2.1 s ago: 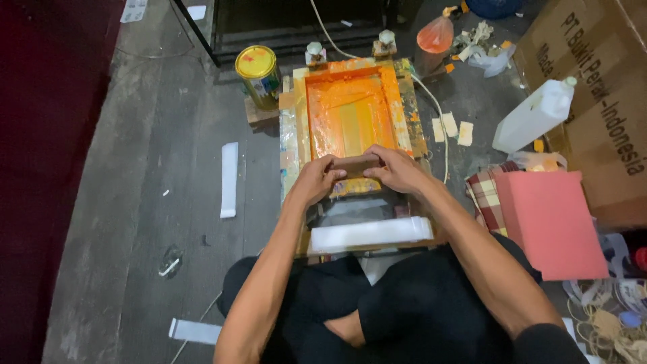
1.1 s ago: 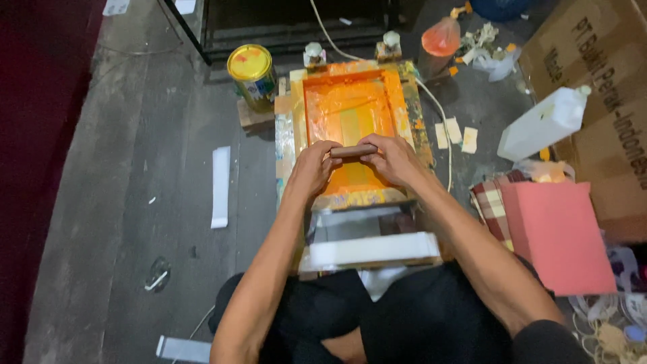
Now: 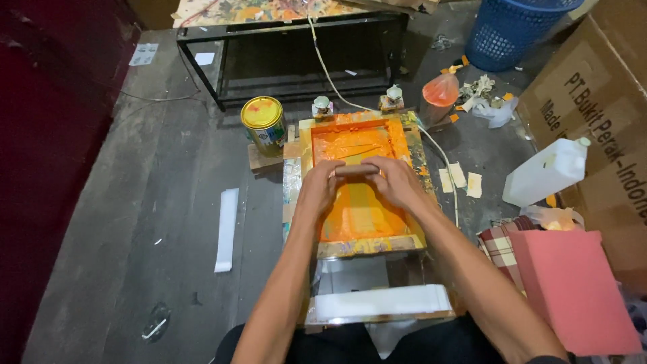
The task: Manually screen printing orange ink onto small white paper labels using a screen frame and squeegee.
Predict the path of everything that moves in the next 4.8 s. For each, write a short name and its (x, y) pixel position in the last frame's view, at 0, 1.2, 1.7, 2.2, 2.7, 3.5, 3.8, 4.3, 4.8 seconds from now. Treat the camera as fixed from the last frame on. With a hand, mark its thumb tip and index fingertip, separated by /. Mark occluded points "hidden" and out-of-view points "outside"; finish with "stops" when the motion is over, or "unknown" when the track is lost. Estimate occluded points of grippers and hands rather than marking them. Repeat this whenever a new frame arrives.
wooden squeegee: (356, 171) (359, 247) (360, 220) (355, 161) (355, 203) (358, 235) (359, 203) (354, 176) (356, 234)
left hand: (333, 178)/(342, 164) (333, 255)/(348, 243) (335, 228)/(345, 220) (333, 168)/(344, 163) (333, 212)/(344, 203) (335, 244)/(348, 234) (339, 212)/(346, 203) (328, 183)/(341, 170) (330, 242)/(344, 229)
right hand: (371, 178)/(362, 166) (375, 257)/(367, 242) (375, 230)/(372, 220) (366, 166)/(365, 161) (370, 212)/(367, 203) (375, 245)/(371, 232) (375, 210)/(370, 199) (370, 183)/(365, 173) (380, 243)/(369, 234)

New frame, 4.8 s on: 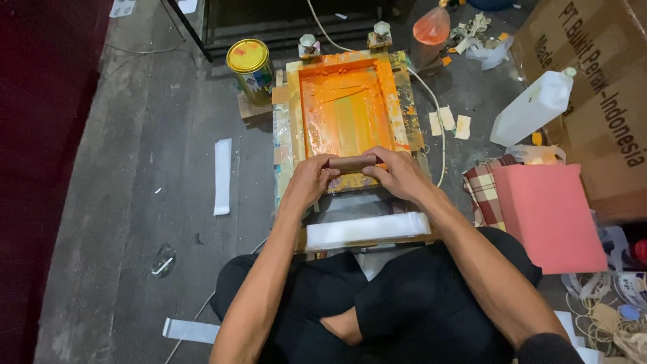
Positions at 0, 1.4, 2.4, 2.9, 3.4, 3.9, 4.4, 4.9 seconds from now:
wooden squeegee: (352, 164) (347, 122) (351, 162) (345, 95) (347, 138) (349, 163) (346, 163) (348, 151)
left hand: (328, 174)/(341, 162) (324, 134)/(335, 121) (326, 172)/(337, 163) (322, 108)/(331, 93) (324, 148)/(334, 136) (331, 171)/(334, 161) (328, 167)/(327, 159) (331, 160)/(329, 148)
right hand: (374, 169)/(364, 161) (364, 126)/(356, 117) (371, 167)/(365, 156) (362, 100)/(357, 89) (369, 142)/(360, 133) (366, 167)/(362, 153) (364, 165)/(359, 153) (363, 154)/(362, 141)

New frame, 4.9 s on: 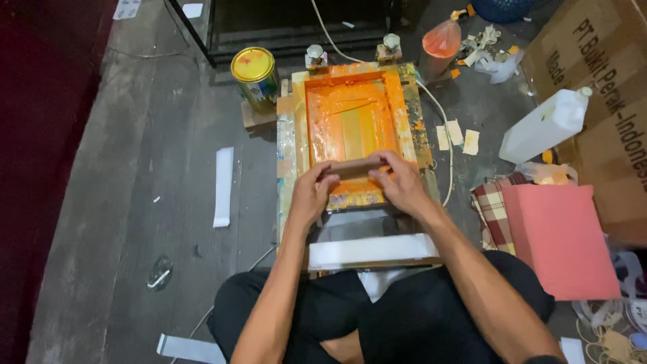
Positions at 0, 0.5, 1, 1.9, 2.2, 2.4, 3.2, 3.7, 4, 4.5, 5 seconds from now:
wooden squeegee: (355, 169) (351, 81) (360, 198) (357, 77) (352, 86) (357, 136) (364, 205) (353, 56) (352, 94) (366, 223) (369, 204)
left hand: (336, 178)/(335, 165) (329, 124)/(333, 114) (332, 178)/(338, 166) (332, 121)/(338, 110) (331, 127)/(337, 119) (331, 155)/(338, 145) (333, 186)/(339, 177) (329, 113)/(335, 102) (330, 136)/(336, 125) (327, 185)/(334, 177) (327, 182)/(333, 177)
right hand: (370, 172)/(370, 159) (366, 117)/(363, 106) (372, 174)/(368, 165) (373, 115)/(367, 105) (369, 128)/(364, 117) (374, 151)/(366, 144) (379, 184)/(371, 170) (369, 111)/(362, 101) (371, 135)/(363, 124) (373, 183)/(365, 174) (374, 179)/(363, 158)

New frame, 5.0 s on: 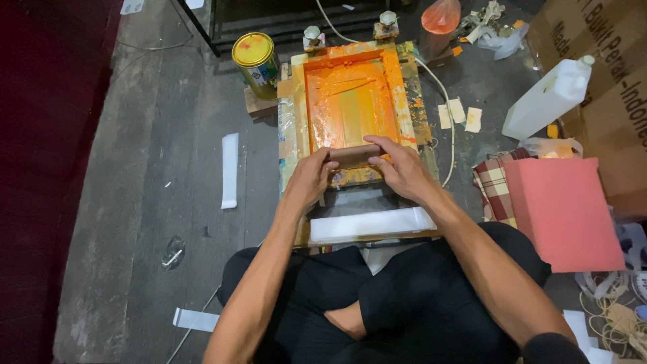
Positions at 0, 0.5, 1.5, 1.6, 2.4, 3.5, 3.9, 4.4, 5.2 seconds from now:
wooden squeegee: (354, 156) (372, 120) (407, 121) (407, 123) (409, 120) (410, 46) stops
orange-inked wooden screen frame: (353, 111) (353, 111) (353, 111) (353, 111) (353, 111) (359, 111) (356, 97) (352, 77) (350, 57)
left hand: (332, 163)/(338, 159) (338, 143)/(334, 122) (338, 157)/(326, 138) (338, 156)/(325, 138) (339, 157)/(325, 138) (336, 182)/(318, 153) (326, 155)/(291, 123) (324, 176)/(328, 171) (370, 173)/(348, 153)
right hand: (377, 159)/(366, 138) (383, 142)/(387, 122) (410, 142)/(421, 143) (412, 143)/(423, 145) (411, 142)/(421, 152) (403, 174)/(427, 123) (403, 146)/(446, 101) (409, 92)/(455, 58) (407, 60)/(457, 36)

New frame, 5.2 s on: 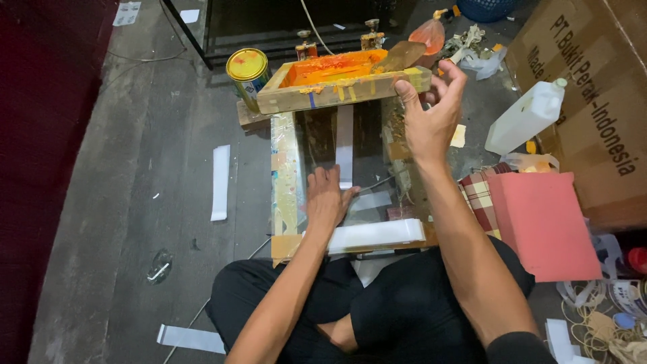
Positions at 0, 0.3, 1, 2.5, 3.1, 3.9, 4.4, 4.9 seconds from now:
orange-inked wooden screen frame: (342, 77) (342, 78) (343, 88) (342, 131) stops
white paper label strip: (345, 147) (337, 151) (365, 188) (289, 144) (228, 176) (225, 177) (217, 187) (217, 187)
left hand: (358, 187)/(337, 167) (347, 190)/(336, 180) (325, 193)/(324, 194) (290, 197)/(269, 170) (209, 207)/(211, 202) (214, 203)/(211, 198) (315, 223)/(318, 211) (331, 248)/(330, 223)
right hand: (396, 82)/(441, 63) (397, 84)/(443, 63) (397, 104)/(443, 76) (294, 145)/(294, 147) (232, 186)/(235, 181) (239, 184)/(242, 180) (339, 191)/(335, 181) (361, 245)/(359, 224)

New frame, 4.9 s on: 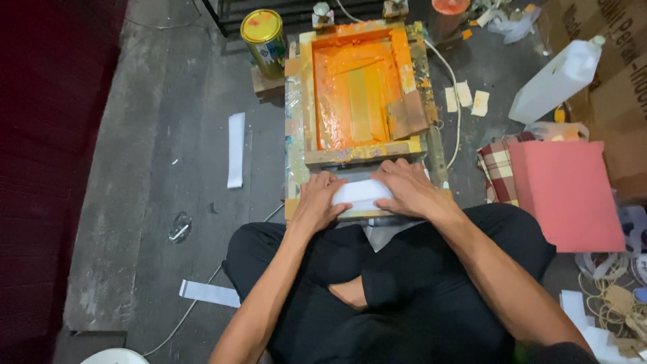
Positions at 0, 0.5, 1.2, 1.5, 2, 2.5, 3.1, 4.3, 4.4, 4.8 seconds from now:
orange-inked wooden screen frame: (362, 93) (362, 93) (362, 93) (362, 93) (359, 89) (362, 81) (361, 62) (361, 56) stops
white paper label strip: (361, 192) (360, 192) (362, 186) (362, 163) (377, 125) (410, 162) (380, 133) (362, 125) stops
left hand: (347, 208)/(346, 184) (347, 206)/(347, 184) (349, 200)/(348, 176) (341, 176)/(343, 153) (337, 162)/(317, 118) (346, 143)/(326, 103) (337, 110)/(313, 71) (337, 95)/(309, 60) stops
right hand: (378, 205)/(376, 184) (379, 207)/(380, 187) (378, 197)/(376, 178) (384, 173)/(380, 155) (418, 136)/(409, 120) (453, 162)/(442, 165) (395, 148)/(388, 144) (362, 175)/(363, 157) stops

